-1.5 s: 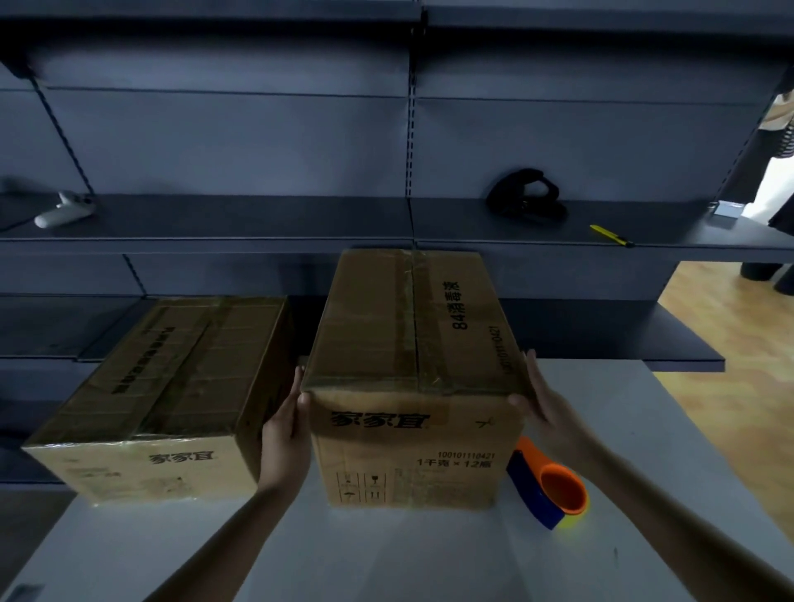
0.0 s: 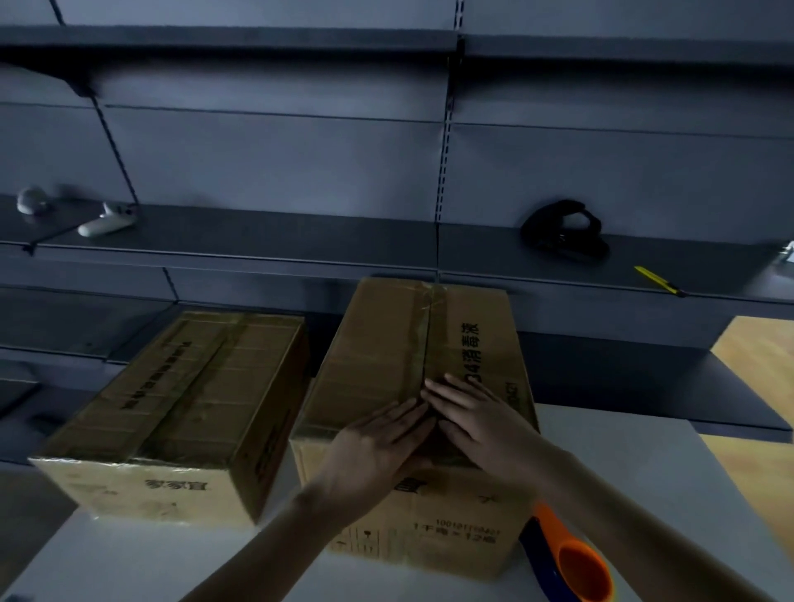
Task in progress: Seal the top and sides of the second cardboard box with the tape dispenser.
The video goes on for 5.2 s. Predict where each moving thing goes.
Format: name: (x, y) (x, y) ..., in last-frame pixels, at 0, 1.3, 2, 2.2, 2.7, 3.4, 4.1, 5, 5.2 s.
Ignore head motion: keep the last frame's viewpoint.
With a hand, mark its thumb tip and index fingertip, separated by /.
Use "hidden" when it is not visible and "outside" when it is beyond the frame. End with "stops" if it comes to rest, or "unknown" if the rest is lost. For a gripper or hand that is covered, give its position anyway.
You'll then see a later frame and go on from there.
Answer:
tall brown cardboard box with green stripe: (416, 416) (408, 444) (434, 462) (437, 471) (436, 488) (432, 496) (424, 492) (437, 461) (434, 453)
left hand: (425, 459)/(430, 426) (386, 416)/(354, 380) (294, 386)/(300, 368) (292, 388)/(303, 398) (270, 486)/(285, 451) (294, 454)/(292, 443) (301, 554)/(288, 509) (297, 399)/(290, 366) (302, 377)/(301, 348)
right hand: (440, 422)/(415, 382) (512, 420)/(521, 383) (576, 409)/(566, 383) (585, 414)/(575, 386) (594, 517)/(620, 460) (559, 509)/(605, 449) outside/(559, 546) (585, 429)/(594, 382) (563, 404)/(559, 373)

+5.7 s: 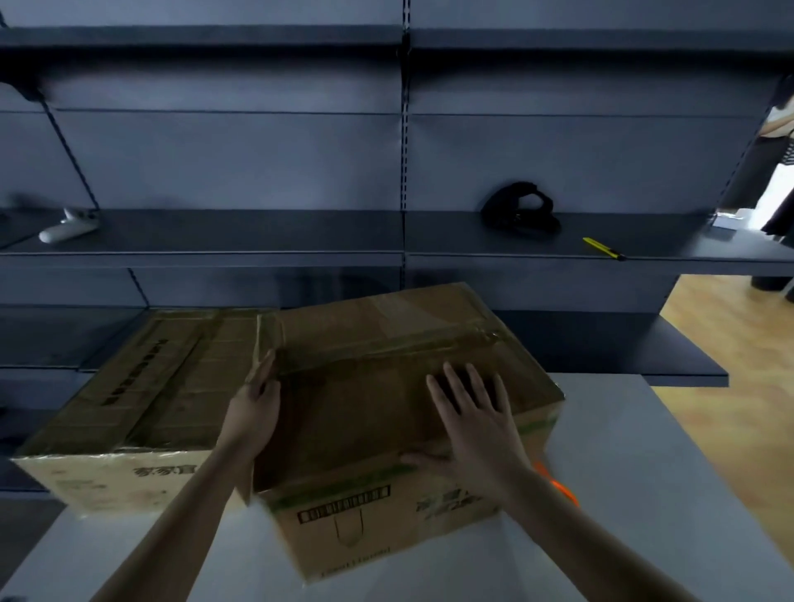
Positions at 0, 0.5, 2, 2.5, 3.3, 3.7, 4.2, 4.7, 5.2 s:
tall brown cardboard box with green stripe: (397, 416) (390, 415) (379, 401) (388, 396) (398, 410) (402, 398) stops
blue and orange tape dispenser: (561, 490) (561, 490) (561, 490) (561, 490) (561, 490) (571, 438) (584, 367) (599, 288) (450, 303)
left hand: (275, 371)/(277, 344) (356, 457)/(322, 400) (278, 401)/(279, 363) (280, 369)/(279, 344) (356, 363)/(344, 332) unknown
right hand: (402, 445)/(427, 377) (471, 398)/(481, 354) (487, 334)/(520, 311) (499, 355)/(520, 337) (566, 407)/(531, 423) unknown

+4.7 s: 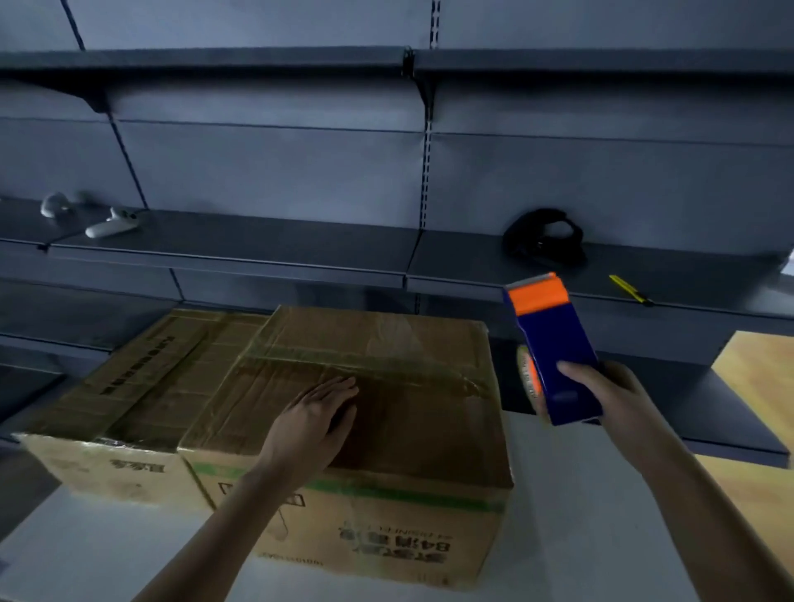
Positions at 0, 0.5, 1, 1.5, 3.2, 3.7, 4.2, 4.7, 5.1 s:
tall brown cardboard box with green stripe: (360, 441) (360, 441) (360, 441) (360, 441) (360, 441) (360, 441) (360, 441) (372, 424) (374, 428)
blue and orange tape dispenser: (551, 351) (357, 356) (295, 346) (284, 340) (367, 338) stops
left hand: (361, 401)/(364, 380) (314, 308)/(326, 326) (251, 324)/(256, 329) (241, 319)/(235, 329) (220, 348)/(214, 360) unknown
right hand: (549, 363)/(539, 375) (386, 358)/(396, 375) (293, 350)/(319, 356) (312, 322)/(326, 324) (355, 305)/(391, 332) (356, 310)/(395, 334) (353, 312)/(395, 334) (354, 311)/(390, 332) (350, 315)/(388, 332)

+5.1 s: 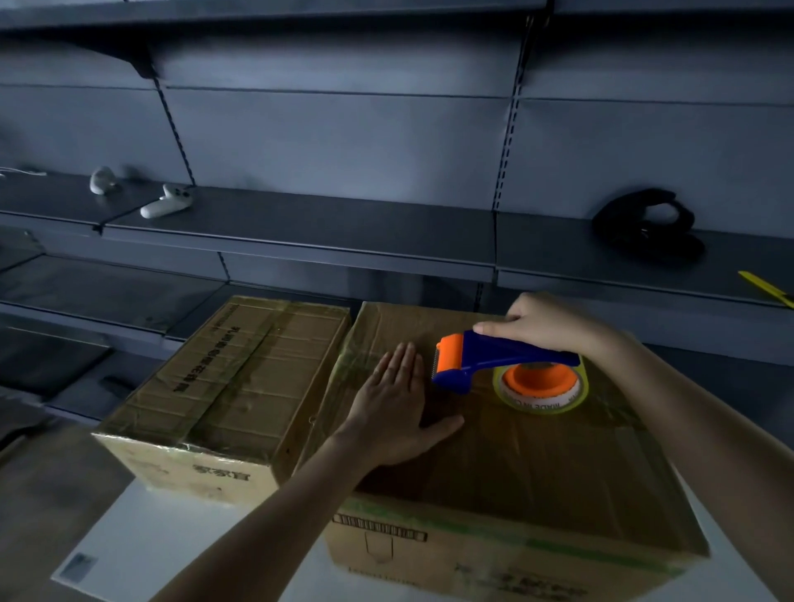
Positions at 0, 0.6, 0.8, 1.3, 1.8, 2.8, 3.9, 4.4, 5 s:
tall brown cardboard box with green stripe: (490, 453) (493, 452) (489, 453) (490, 454) (479, 455) (439, 465) (444, 467) (440, 467) (451, 466)
blue and orange tape dispenser: (510, 366) (520, 370) (528, 370) (642, 382) (631, 382) (612, 403) (754, 438) (788, 451) outside
left hand: (460, 416)/(423, 347) (459, 419)/(420, 346) (457, 420)/(420, 346) (474, 426)/(422, 342) (572, 443)/(511, 360) (527, 463)/(485, 366) (618, 473)/(549, 381) (611, 477)/(548, 385) (647, 482)/(563, 382)
right hand: (471, 325)/(513, 346) (479, 328)/(525, 348) (485, 329)/(530, 349) (572, 340)/(625, 357) (561, 339)/(599, 357) (540, 351)/(585, 371) (660, 368)/(693, 407) (699, 382)/(711, 410) (755, 408)/outside

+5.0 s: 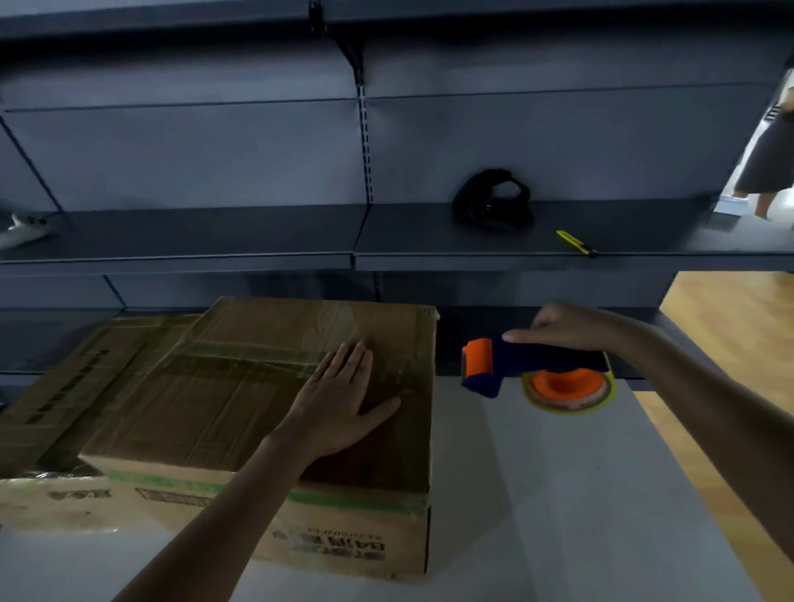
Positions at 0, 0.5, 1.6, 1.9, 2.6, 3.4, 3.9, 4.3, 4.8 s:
tall brown cardboard box with green stripe: (279, 432) (278, 419) (273, 414) (277, 414) (272, 423) (283, 433) (303, 418) (303, 421) (298, 416)
blue and orange tape dispenser: (538, 369) (514, 388) (478, 460) (478, 501) (446, 510) stops
left hand: (399, 404)/(375, 340) (436, 388)/(435, 347) (437, 393)/(432, 343) (432, 391)/(429, 344) (428, 394)/(430, 345) (329, 371)/(325, 345) (210, 345)/(197, 348) (197, 362)/(167, 346) (208, 361)/(185, 377)
right hand: (500, 332)/(545, 354) (475, 347)/(515, 369) (477, 447)/(493, 471) (458, 478)/(457, 483) (421, 379)/(435, 351) (421, 382)/(438, 352) (418, 351)/(439, 318) (380, 340)/(408, 310) (273, 415)/(332, 358)

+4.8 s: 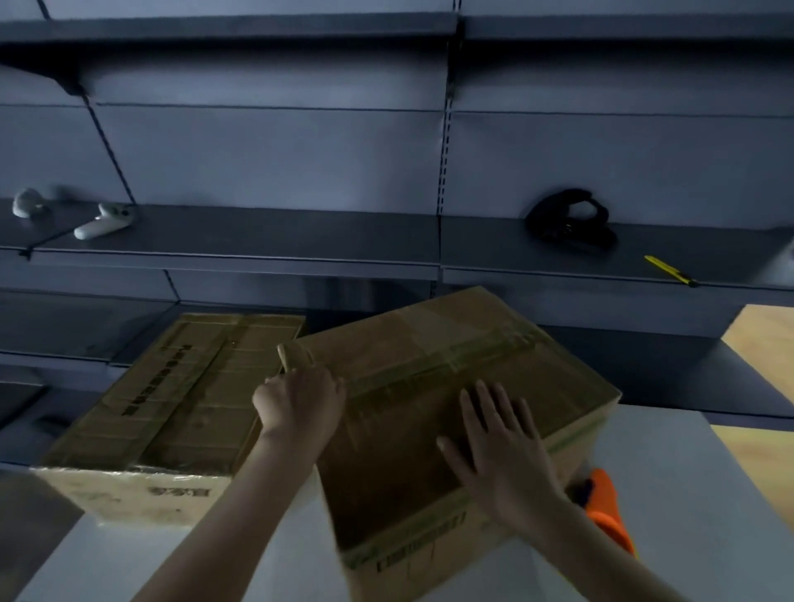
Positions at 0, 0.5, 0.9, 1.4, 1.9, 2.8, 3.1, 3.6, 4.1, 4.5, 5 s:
tall brown cardboard box with green stripe: (440, 434) (449, 426) (420, 435) (434, 437) (455, 431) (478, 426) (475, 423) (468, 430) (458, 466) stops
blue and orange tape dispenser: (603, 511) (603, 511) (603, 511) (603, 511) (603, 511) (600, 519) (600, 520) (596, 410) (563, 342) (525, 350) (526, 368)
left hand: (342, 370)/(313, 385) (352, 365)/(344, 334) (352, 385)/(335, 350) (410, 469)/(358, 445) (481, 465)/(440, 427) (500, 433)/(451, 433) (497, 433)/(450, 434) (508, 439)/(456, 419) (455, 264)/(480, 297) (462, 274)/(465, 293) (475, 329)/(457, 322)
right hand: (444, 436)/(462, 377) (322, 527)/(382, 485) (393, 557)/(390, 476) (530, 481)/(517, 429) (507, 461)/(501, 425) unknown

